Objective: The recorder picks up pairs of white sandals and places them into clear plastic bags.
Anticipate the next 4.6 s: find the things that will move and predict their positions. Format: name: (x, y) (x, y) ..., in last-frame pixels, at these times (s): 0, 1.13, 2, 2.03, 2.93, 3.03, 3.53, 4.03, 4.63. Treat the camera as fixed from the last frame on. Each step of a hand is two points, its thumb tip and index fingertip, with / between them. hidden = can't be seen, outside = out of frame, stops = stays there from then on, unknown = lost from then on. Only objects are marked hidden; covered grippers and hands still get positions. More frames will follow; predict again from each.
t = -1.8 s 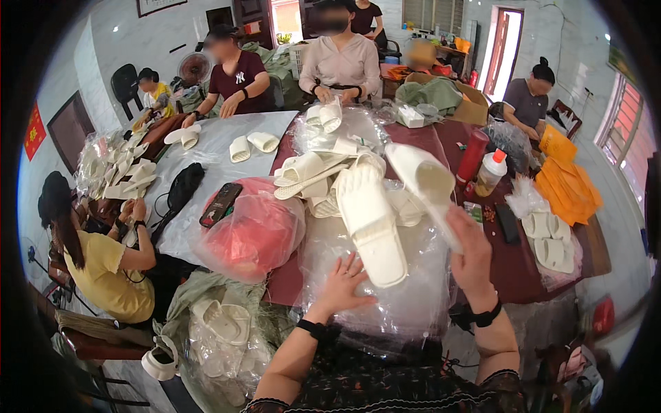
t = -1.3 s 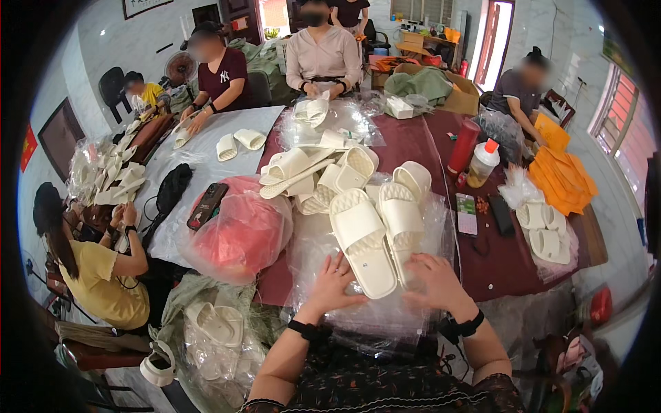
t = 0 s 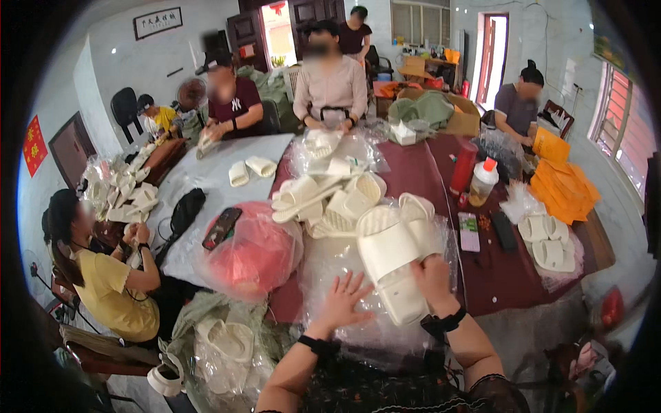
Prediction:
pair of white sandals: (398, 258) (502, 326) (434, 348) (436, 345) (423, 353) (428, 345) (407, 309) (375, 267) (386, 281)
clear plastic bag: (367, 289) (367, 289) (381, 297) (380, 297) (383, 288) (385, 288) (419, 293) (382, 289) (369, 286)
left hand: (374, 316)/(371, 286) (391, 331)/(396, 318) (409, 349)/(425, 318) (408, 351)/(424, 319) (400, 296)/(412, 297) (400, 299)/(411, 296) (423, 339)/(442, 325) (408, 358)/(426, 342) (402, 323)/(392, 298)
right hand: (411, 261)/(419, 264) (507, 328)/(506, 321) (445, 343)/(437, 337) (448, 339)/(441, 334) (442, 350)/(438, 339) (447, 343)/(448, 334) (423, 324)/(423, 318) (453, 329)/(460, 319) (394, 317)/(407, 279)

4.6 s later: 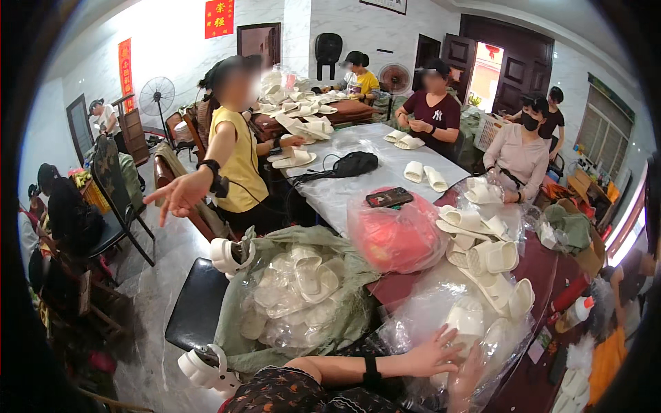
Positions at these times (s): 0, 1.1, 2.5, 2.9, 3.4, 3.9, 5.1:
clear plastic bag: (454, 325) (458, 335) stops
left hand: (453, 369)/(463, 346) (435, 359)/(453, 335) (422, 351)/(439, 332) (427, 354)/(444, 335) (434, 362)/(450, 340) stops
right hand: (449, 362)/(480, 342) (449, 371)/(463, 357) unknown

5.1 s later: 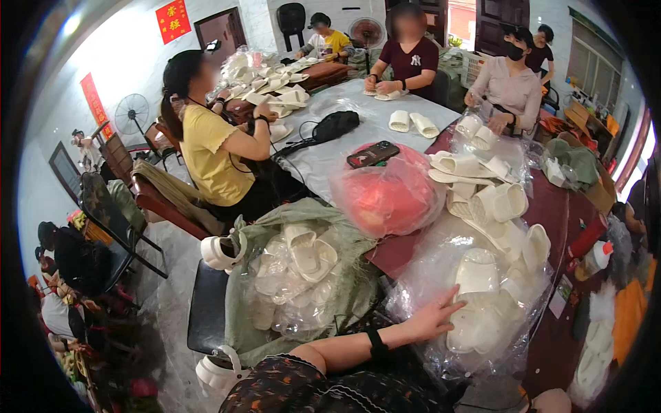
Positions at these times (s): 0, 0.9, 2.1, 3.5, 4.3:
clear plastic bag: (473, 299) (473, 299) (478, 285) (474, 297) (471, 294)
left hand: (449, 326)/(465, 299) (451, 326)/(468, 299) (454, 344)/(474, 307) (451, 338)/(458, 326) (450, 327)/(453, 306)
right hand: (522, 406)/(542, 395) (501, 360)/(518, 342) (479, 346)/(489, 326) (457, 368)/(464, 351) (449, 345)/(469, 327)

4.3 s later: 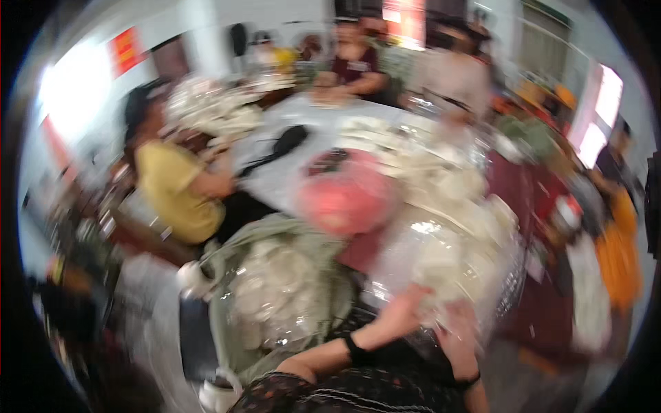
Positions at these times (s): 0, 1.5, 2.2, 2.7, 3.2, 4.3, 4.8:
left hand: (430, 310)/(428, 290) (417, 310)/(431, 288) (389, 308)/(394, 282) (379, 308)/(389, 282) (403, 300)/(393, 290) (433, 288)/(440, 292) (416, 301)/(423, 294)
right hand: (434, 327)/(449, 307) (438, 336)/(450, 319) (470, 318)/(480, 305) (480, 320)/(494, 308) (487, 317)/(490, 306) (464, 314)/(470, 296) (476, 303)/(474, 301)

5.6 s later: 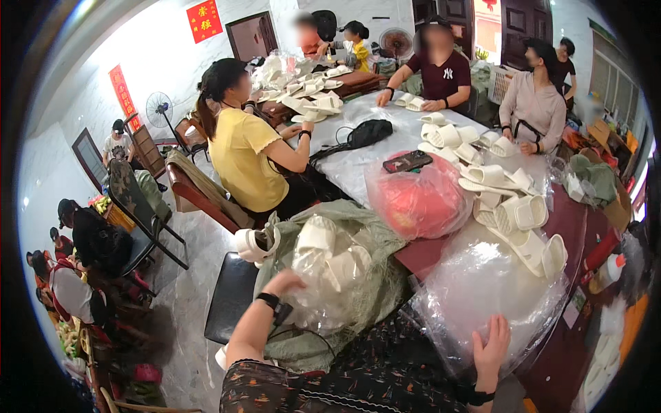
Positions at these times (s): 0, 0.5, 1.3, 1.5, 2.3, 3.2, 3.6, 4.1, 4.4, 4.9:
pair of white sandals: (328, 256) (344, 254) stops
clear plastic bag: (325, 274) (342, 269) (341, 264) stops
pair of white sandals: (538, 253) (538, 253) (538, 253) (538, 253) (546, 258) (582, 229) (524, 251) (498, 272) (494, 267) (497, 275)
left hand: (304, 289)/(298, 281) (355, 285)/(341, 242) (380, 262)/(375, 221) (446, 296)/(461, 264) (466, 334)/(486, 312) (465, 331)/(482, 309) (464, 331)/(484, 310) (466, 332)/(483, 307) (464, 330)/(480, 306) (470, 333)/(487, 309)

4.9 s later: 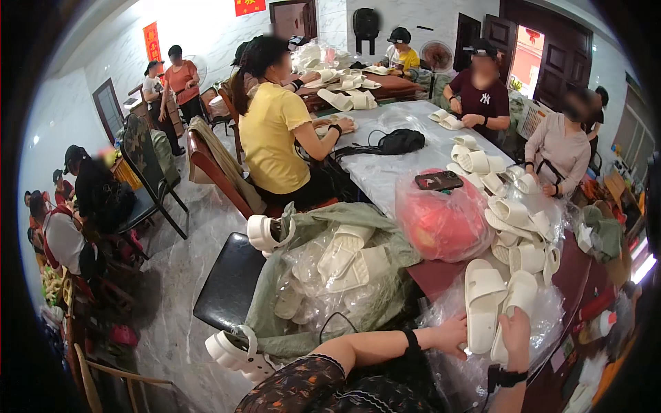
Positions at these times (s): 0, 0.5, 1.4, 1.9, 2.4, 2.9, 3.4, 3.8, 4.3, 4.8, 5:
pair of white sandals: (498, 308) (498, 300) (507, 349) (518, 348) (508, 348) (524, 354) (482, 405) (470, 400) (496, 384) (507, 337) (520, 322)
clear plastic bag: (485, 336) (485, 336) (485, 336) (485, 336) (485, 336) (485, 336) (505, 327) (510, 323) (517, 330) (519, 328) (524, 322)
right hand: (501, 319)/(511, 310) (500, 299)/(507, 311) (508, 347)/(509, 358) (525, 357)/(521, 364) (514, 347)/(512, 359) (532, 357)/(523, 373) outside/(482, 409) (475, 406)/(472, 402) (489, 382)/(487, 393) (501, 337)/(499, 347) (513, 320)/(512, 330)

